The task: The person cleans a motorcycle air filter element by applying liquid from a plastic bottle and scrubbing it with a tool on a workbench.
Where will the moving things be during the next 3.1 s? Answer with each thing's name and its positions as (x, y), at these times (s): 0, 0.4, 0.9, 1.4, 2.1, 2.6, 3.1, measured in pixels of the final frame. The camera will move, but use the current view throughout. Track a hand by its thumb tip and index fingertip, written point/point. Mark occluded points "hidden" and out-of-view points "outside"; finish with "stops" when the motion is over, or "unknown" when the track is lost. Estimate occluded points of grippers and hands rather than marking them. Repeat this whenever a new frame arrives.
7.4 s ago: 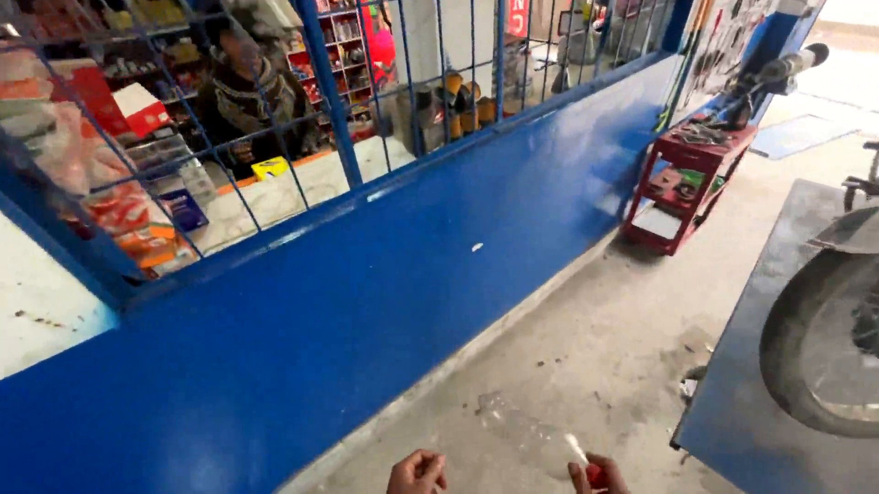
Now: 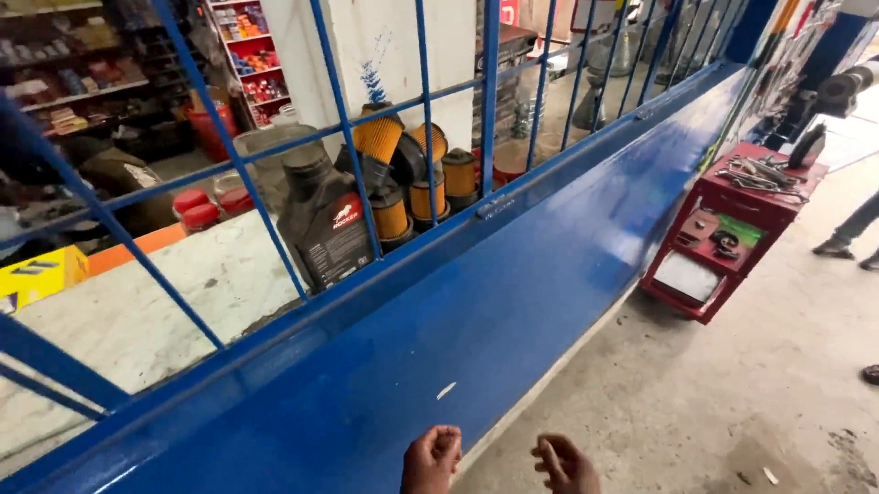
left hand: (457, 439)/(461, 437) (357, 369)/(349, 349) (306, 319)/(266, 312) (307, 316)/(272, 317) (302, 314)/(271, 319) stops
right hand: (545, 439)/(538, 440) (386, 354)/(394, 306) (347, 361)/(360, 309) (355, 362)/(363, 307) (359, 355)/(362, 306) stops

